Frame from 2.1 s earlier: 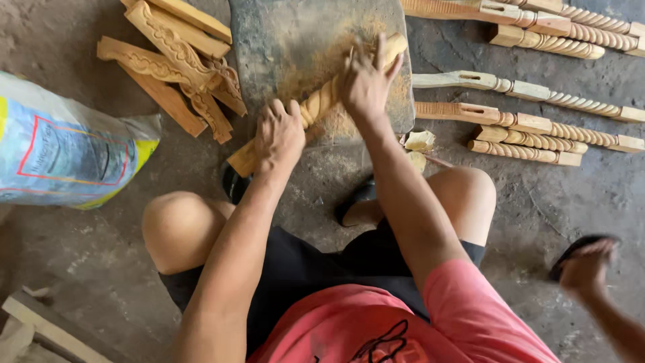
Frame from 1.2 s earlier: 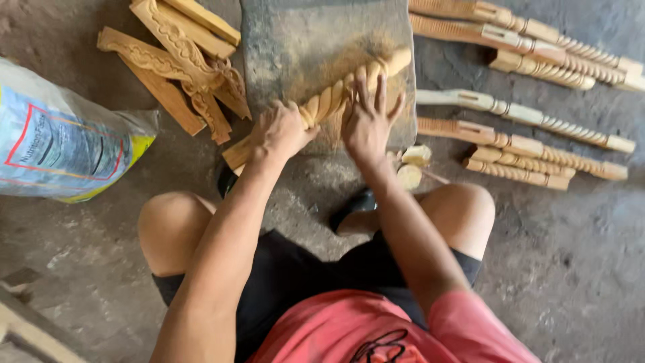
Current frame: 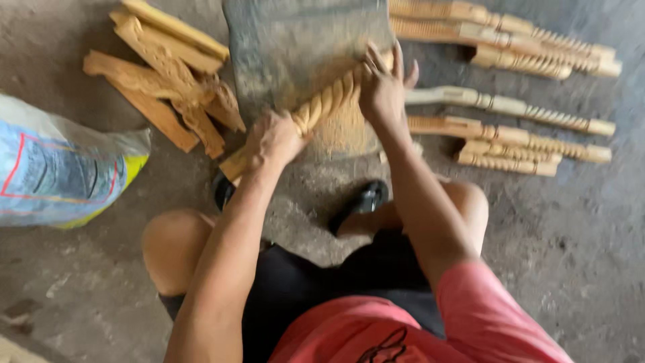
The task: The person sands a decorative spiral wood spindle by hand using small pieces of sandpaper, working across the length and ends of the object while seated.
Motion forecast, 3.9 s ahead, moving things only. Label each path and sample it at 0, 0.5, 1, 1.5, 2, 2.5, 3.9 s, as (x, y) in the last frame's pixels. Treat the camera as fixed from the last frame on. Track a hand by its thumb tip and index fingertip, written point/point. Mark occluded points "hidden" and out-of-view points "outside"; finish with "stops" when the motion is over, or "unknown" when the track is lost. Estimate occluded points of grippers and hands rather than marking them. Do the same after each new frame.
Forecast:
spiral-carved wooden spindle: (309, 114) (313, 104) (314, 104) (328, 114) (347, 106) (343, 98) (345, 84)
small piece of sandpaper: (367, 61) (354, 54) (334, 119) (385, 152) (369, 155) (364, 146) (338, 87)
left hand: (310, 137)/(281, 118) (304, 127)/(284, 124) (307, 126)/(289, 126) (317, 156)/(296, 108) (303, 162)/(275, 144) (305, 152)/(290, 131) (314, 143)/(292, 111)
right hand: (370, 74)/(366, 65) (352, 64)/(352, 54) (342, 128)/(339, 113) (381, 156)/(375, 152) (370, 164)/(368, 160) (358, 157)/(357, 150) (339, 92)/(337, 71)

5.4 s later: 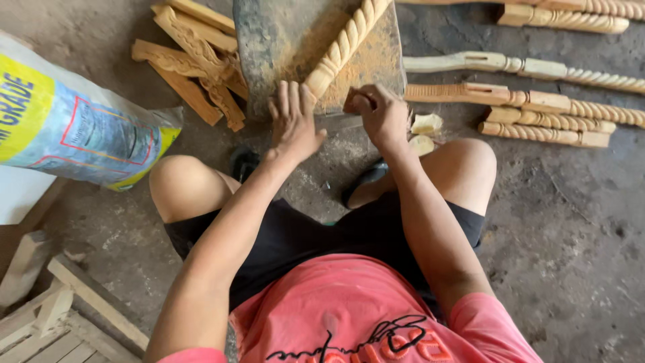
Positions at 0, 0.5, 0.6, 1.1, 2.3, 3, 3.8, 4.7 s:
spiral-carved wooden spindle: (336, 56) (327, 69) (327, 69) (327, 69) (336, 75) stops
small piece of sandpaper: (356, 101) (346, 105) (340, 108) (333, 107) (334, 106) (309, 69) hidden hidden
left hand: (321, 126)/(302, 79) (339, 133)/(324, 116) (342, 131)/(326, 111) (345, 123)/(333, 113) (299, 128)/(280, 105) (294, 113)/(283, 98) (302, 115)/(283, 105) (300, 120)/(285, 104)
right hand: (362, 94)/(364, 91) (349, 98)/(355, 98) (342, 101)/(347, 102) (334, 110)/(336, 107) (327, 106)/(331, 105) (312, 66)/(319, 74) (308, 72)/(316, 79) (311, 71)/(317, 77)

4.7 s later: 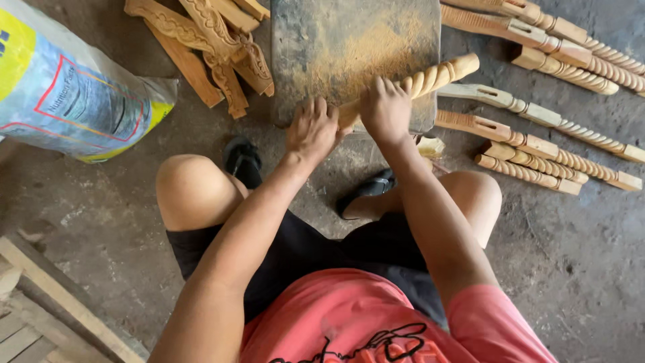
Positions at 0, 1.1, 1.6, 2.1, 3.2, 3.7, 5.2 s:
spiral-carved wooden spindle: (388, 95) (396, 105) (399, 103) (393, 94) (393, 94) (393, 96) (401, 102)
small piece of sandpaper: hidden (416, 161) (402, 145) hidden (392, 114) (394, 103) (387, 140)
left hand: (340, 131)/(327, 111) (336, 143)/(325, 115) (351, 144)/(349, 109) (343, 125)/(343, 99) (349, 131)/(340, 105) (352, 130)/(341, 110) (358, 135)/(346, 105)
right hand: (366, 86)/(370, 93) (408, 161)/(419, 164) (395, 140)/(404, 147) (403, 86)/(407, 93) (398, 103)/(400, 108) (396, 94)/(401, 99) (380, 140)/(390, 139)

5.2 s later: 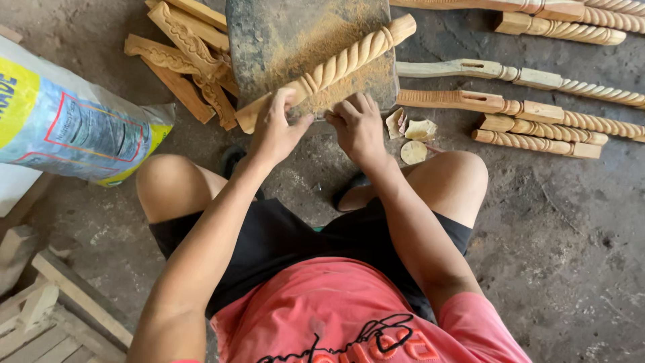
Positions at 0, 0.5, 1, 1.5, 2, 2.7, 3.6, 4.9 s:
small piece of sandpaper: (335, 115) (306, 132) (306, 114) (295, 127) (306, 127) (513, 98) (483, 86) (370, 33)
left hand: (311, 117)/(291, 89) (309, 136)/(306, 135) (301, 125)/(297, 117) (297, 125)/(301, 126) (300, 123)/(305, 121) (355, 117)/(349, 101) (409, 95)/(426, 79) (325, 94)/(314, 69)
right hand: (328, 116)/(336, 112) (317, 134)/(319, 127) (315, 133)/(325, 125) (302, 146)/(293, 113) (303, 151)/(297, 109) (542, 88)/(508, 88) (485, 62)/(466, 74) (366, 40)/(367, 42)

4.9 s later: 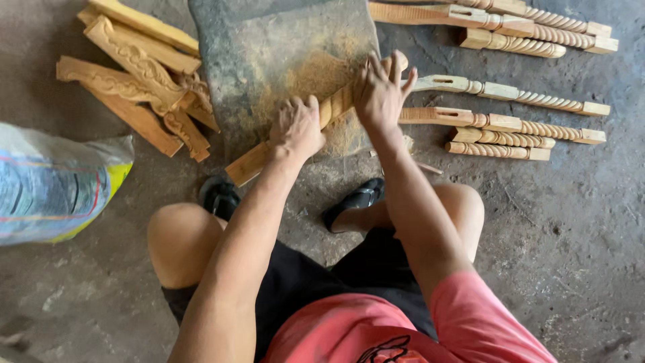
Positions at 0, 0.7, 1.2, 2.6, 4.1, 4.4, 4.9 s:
spiral-carved wooden spindle: (316, 118) (318, 119) (315, 118) (274, 124) (253, 128) stops
small piece of sandpaper: (367, 67) (362, 65) (362, 67) (407, 127) (367, 107) (346, 106) (348, 105)
left hand: (321, 130)/(307, 104) (331, 124)/(308, 110) (336, 120)/(305, 105) (296, 143)/(277, 121) (311, 137)/(284, 112) (298, 111)/(287, 107) (318, 139)/(288, 110)
right hand: (364, 75)/(361, 74) (356, 79)/(356, 77) (360, 79)/(360, 69) (411, 140)/(403, 127) (356, 113)/(351, 116) (338, 106)/(333, 111) (342, 108)/(336, 104)

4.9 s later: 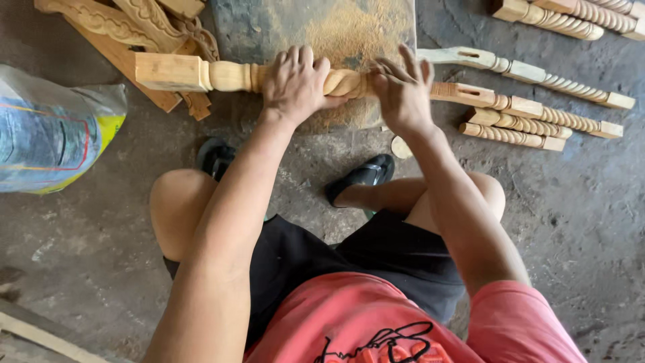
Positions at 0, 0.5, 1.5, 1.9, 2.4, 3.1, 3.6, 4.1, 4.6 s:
spiral-carved wooden spindle: (270, 79) (268, 68) (269, 59) (279, 54) (292, 65) (283, 70) (272, 70) (279, 65) (290, 66)
small piece of sandpaper: (383, 69) (364, 56) (371, 47) (443, 90) (431, 101) (375, 55) (375, 60) (383, 74) (391, 71)
left hand: (342, 103)/(314, 67) (339, 95)/(312, 44) (344, 83)/(313, 44) (351, 84)/(317, 39) (323, 100)/(318, 54) (350, 97)/(327, 53) (338, 85)/(321, 60) (344, 84)/(324, 58) (347, 86)/(325, 58)
right hand: (377, 71)/(369, 66) (370, 67)/(363, 74) (372, 64)/(369, 49) (440, 103)/(433, 87) (435, 114)/(424, 103) (378, 67)/(375, 61) (375, 72)/(372, 59) (376, 85)/(376, 62) (380, 82)/(379, 69)

